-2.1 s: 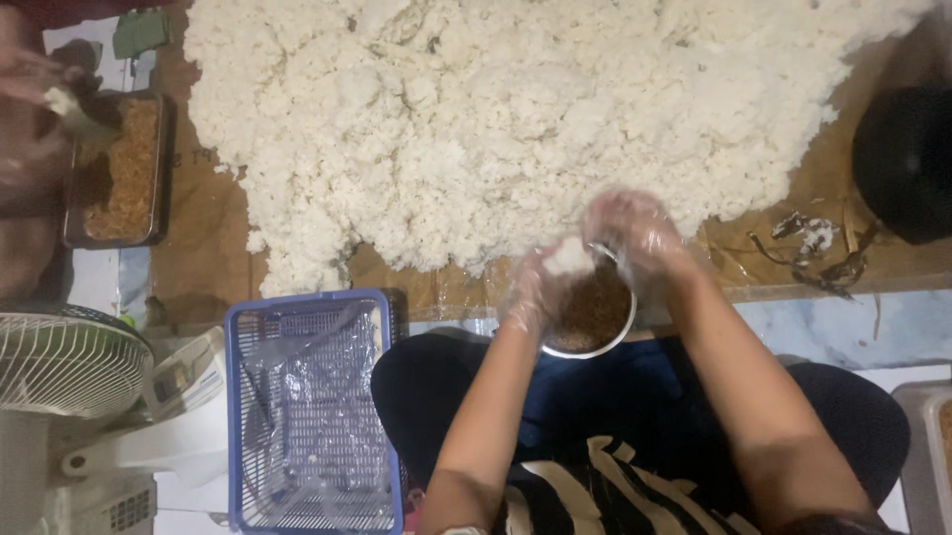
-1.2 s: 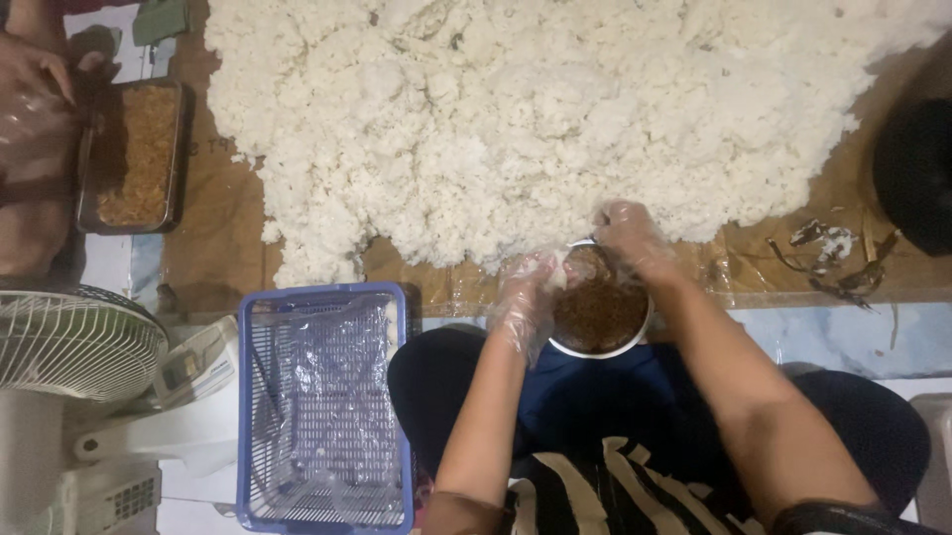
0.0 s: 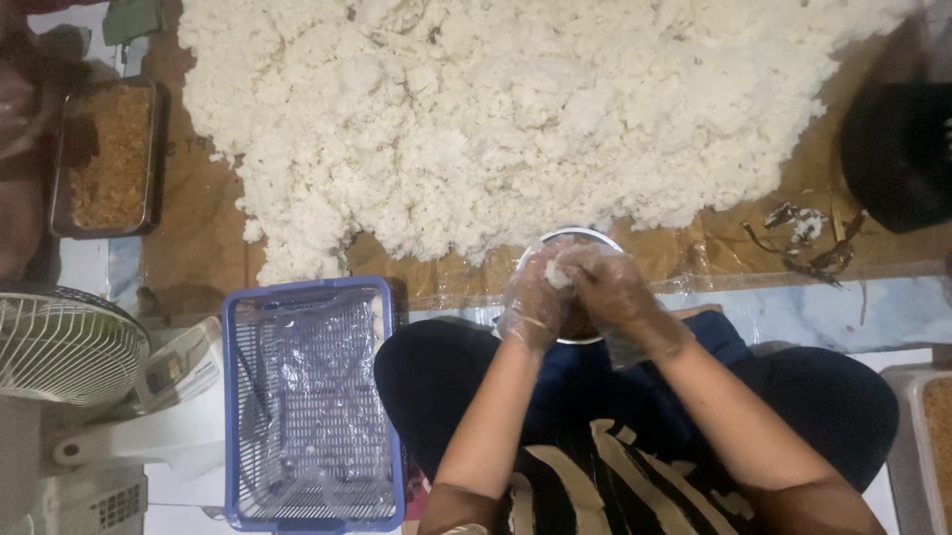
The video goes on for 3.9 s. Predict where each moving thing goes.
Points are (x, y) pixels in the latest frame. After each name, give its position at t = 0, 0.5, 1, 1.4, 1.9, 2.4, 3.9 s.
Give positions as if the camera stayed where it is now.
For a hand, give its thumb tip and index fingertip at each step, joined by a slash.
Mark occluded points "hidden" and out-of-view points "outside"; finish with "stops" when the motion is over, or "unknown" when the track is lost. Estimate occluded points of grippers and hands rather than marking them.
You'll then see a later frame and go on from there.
stuffed rice ball: (558, 273) (557, 262) (557, 242) (558, 224) hidden hidden (372, 379)
left hand: (561, 274)/(560, 246) (538, 248)/(554, 238) (584, 300)/(563, 284) (540, 228)/(556, 235) (563, 234)/(576, 235) (345, 285)/(337, 280) (530, 215)/(557, 212)
right hand: (572, 268)/(567, 260) (581, 265)/(571, 256) (552, 257)/(538, 250) (567, 225)/(552, 207) (573, 261)/(567, 256) (663, 216)/(684, 199) (561, 264)/(547, 243)

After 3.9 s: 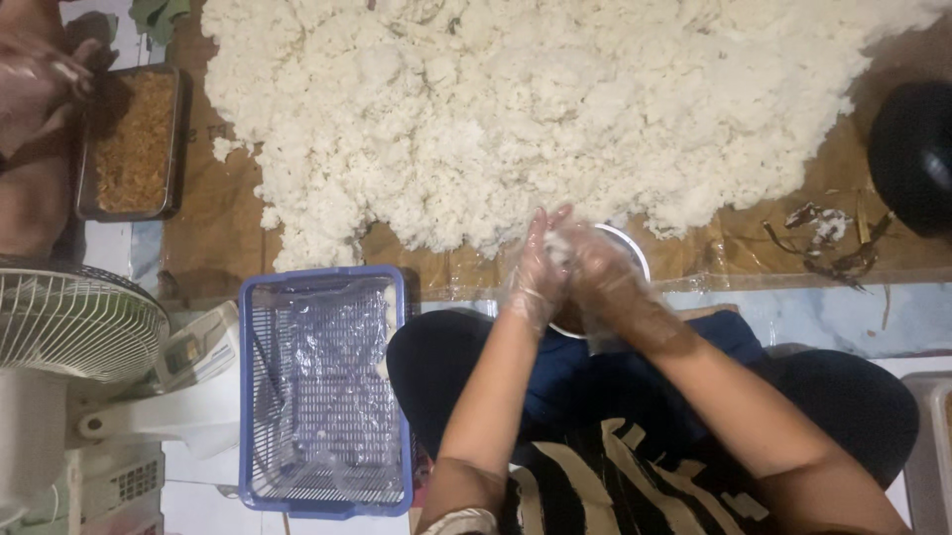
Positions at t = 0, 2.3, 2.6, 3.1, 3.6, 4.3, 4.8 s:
stuffed rice ball: (558, 247) hidden (596, 236) hidden hidden hidden (389, 392)
left hand: (544, 209)/(571, 206) (557, 220)/(573, 254) (554, 216)/(588, 228) (568, 221)/(581, 219) (402, 267)/(403, 259) (405, 355)/(397, 364) (440, 230)/(431, 208)
right hand: (574, 259)/(560, 237) (572, 251)/(565, 236) (590, 220)/(584, 204) (580, 249)/(567, 251) (663, 227)/(664, 210) (667, 241)/(669, 226) (669, 230)/(686, 219)

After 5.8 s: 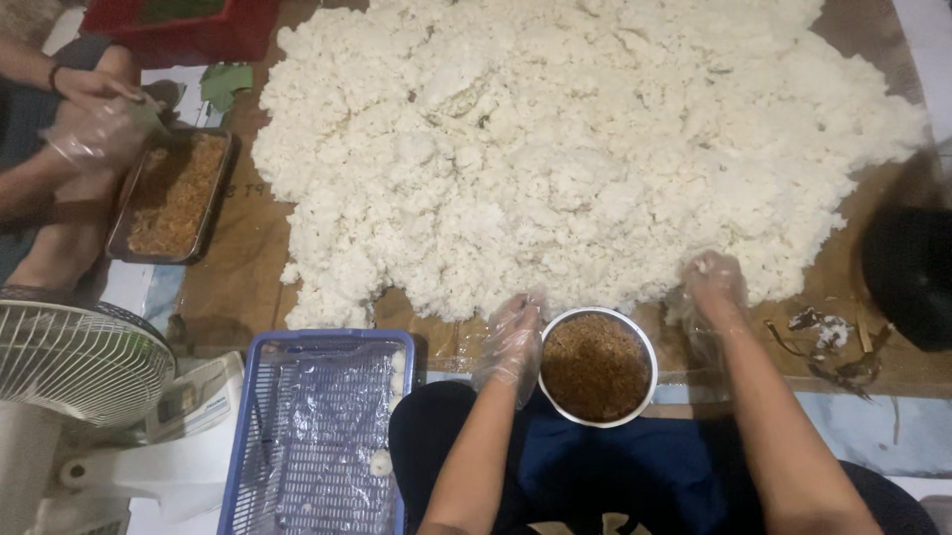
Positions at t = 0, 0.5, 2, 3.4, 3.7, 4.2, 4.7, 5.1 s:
stuffed rice ball: hidden hidden (562, 327) (573, 329) (573, 326) (583, 325) (588, 327) (593, 329)
left hand: (537, 302)/(524, 298) (537, 298)/(525, 298) (561, 316)/(548, 306) (568, 317)/(564, 304) (555, 312)/(569, 310) (568, 309)/(584, 298) (570, 363)/(583, 333) (575, 293)/(608, 321)
right hand: (680, 265)/(685, 267) (660, 312)/(666, 285) (612, 350)/(598, 340) (616, 357)/(609, 357) (622, 348)/(617, 346) (595, 320)/(591, 315) (574, 343)/(567, 324) (600, 303)/(600, 298)

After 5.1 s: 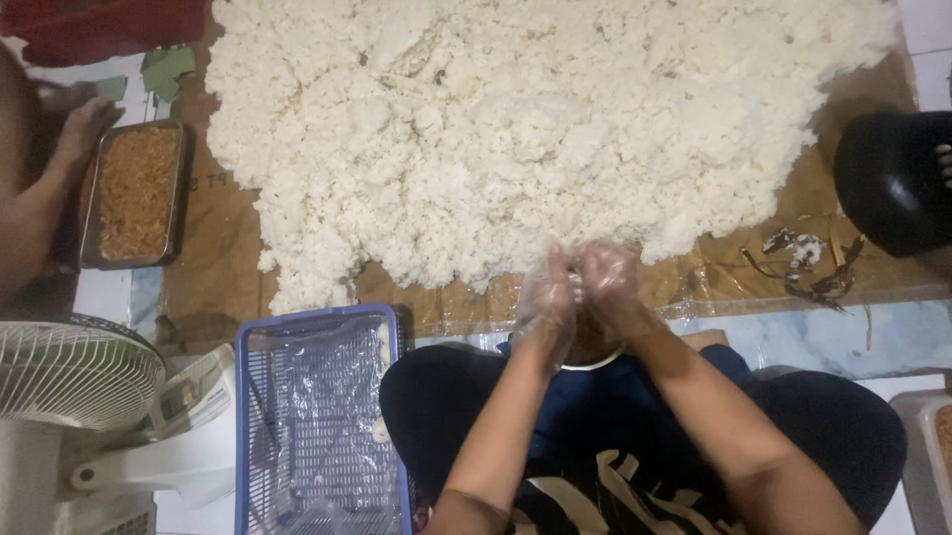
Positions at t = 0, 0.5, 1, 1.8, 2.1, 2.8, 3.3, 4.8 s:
stuffed rice ball: (574, 278) hidden hidden hidden hidden (390, 439) hidden (388, 446)
left hand: (551, 245)/(588, 268) (541, 236)/(568, 253) (558, 243)/(564, 250) (578, 261)/(587, 266) (430, 297)/(428, 296) (402, 433)/(405, 432) (357, 321)/(336, 312) (542, 259)/(545, 255)
right hand: (579, 252)/(580, 247) (553, 266)/(545, 254) (563, 265)/(557, 265) (638, 222)/(636, 205) (651, 237)/(654, 230) (690, 253)/(694, 244) (693, 260)/(694, 254) (588, 303)/(575, 279)

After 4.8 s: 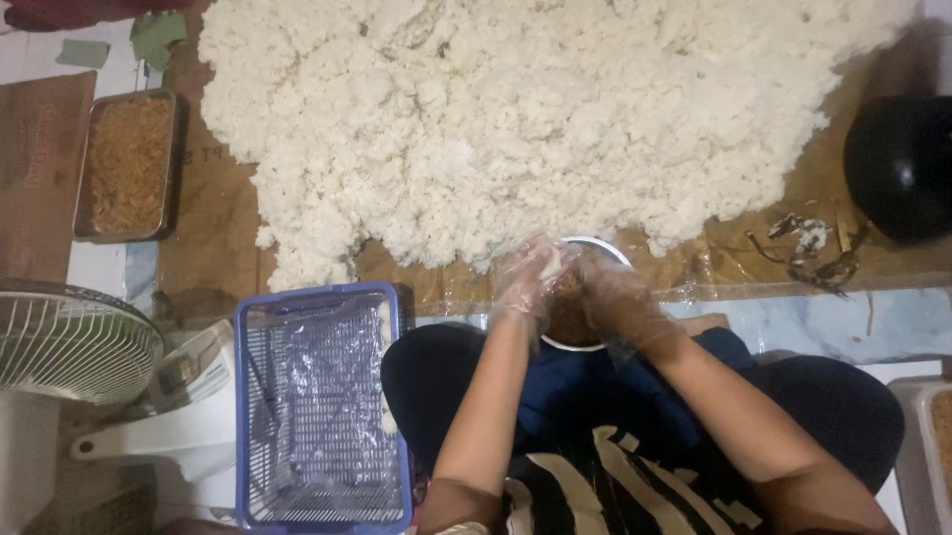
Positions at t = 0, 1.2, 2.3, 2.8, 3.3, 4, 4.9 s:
stuffed rice ball: (552, 265) (568, 266) (574, 267) (567, 266) (560, 268) (560, 261) (562, 270)
left hand: (545, 240)/(547, 236) (543, 255)/(558, 234) (566, 262)/(570, 237) (553, 261)/(565, 247) (561, 306)/(565, 271) (556, 260)/(558, 244) (554, 247)/(570, 242)
right hand: (590, 286)/(577, 261) (583, 255)/(581, 259) (599, 261)/(614, 270) (588, 303)/(581, 295) (569, 258)/(567, 258) (604, 291)/(593, 285) (577, 258)/(570, 254)

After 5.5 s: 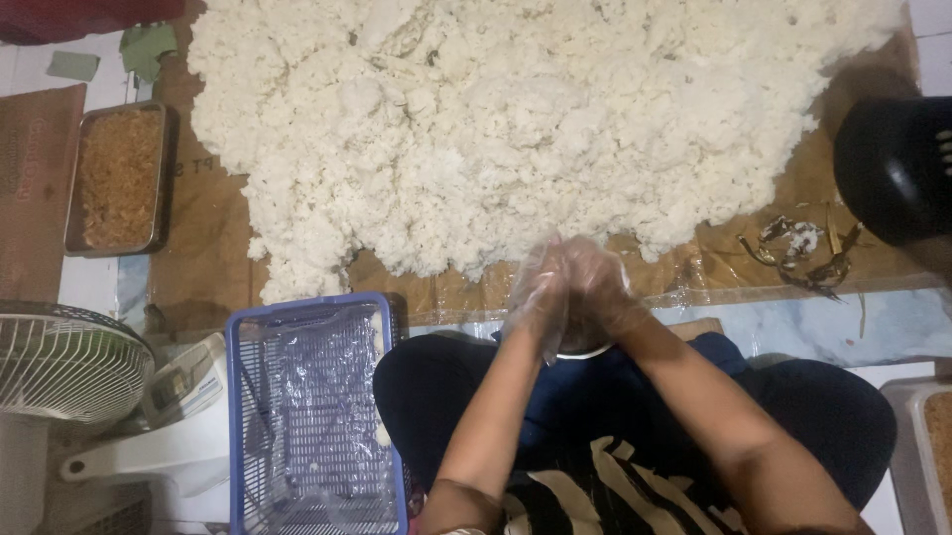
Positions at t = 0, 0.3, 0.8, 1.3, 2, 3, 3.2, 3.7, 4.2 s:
stuffed rice ball: (553, 253) (553, 241) hidden hidden (393, 458) (393, 458) (393, 458) hidden hidden
large clump of white rice: (303, 275) (303, 275) (303, 275) (303, 275) (303, 275) (350, 281) (358, 281) (374, 259) hidden
left hand: (557, 242)/(555, 240) (531, 237)/(567, 238) (552, 229)/(562, 230) (349, 397)/(349, 398) (325, 314)/(326, 319) (330, 286)/(318, 270) (343, 275)/(328, 258) (368, 254)/(356, 242) (411, 190)/(377, 179)
right hand: (563, 240)/(558, 244) (576, 237)/(560, 227) (577, 256)/(567, 243) (683, 223)/(688, 213) (676, 237)/(681, 228) (496, 278)/(496, 264) (422, 265)/(423, 258) (397, 241)/(389, 239) (578, 142)/(585, 111)

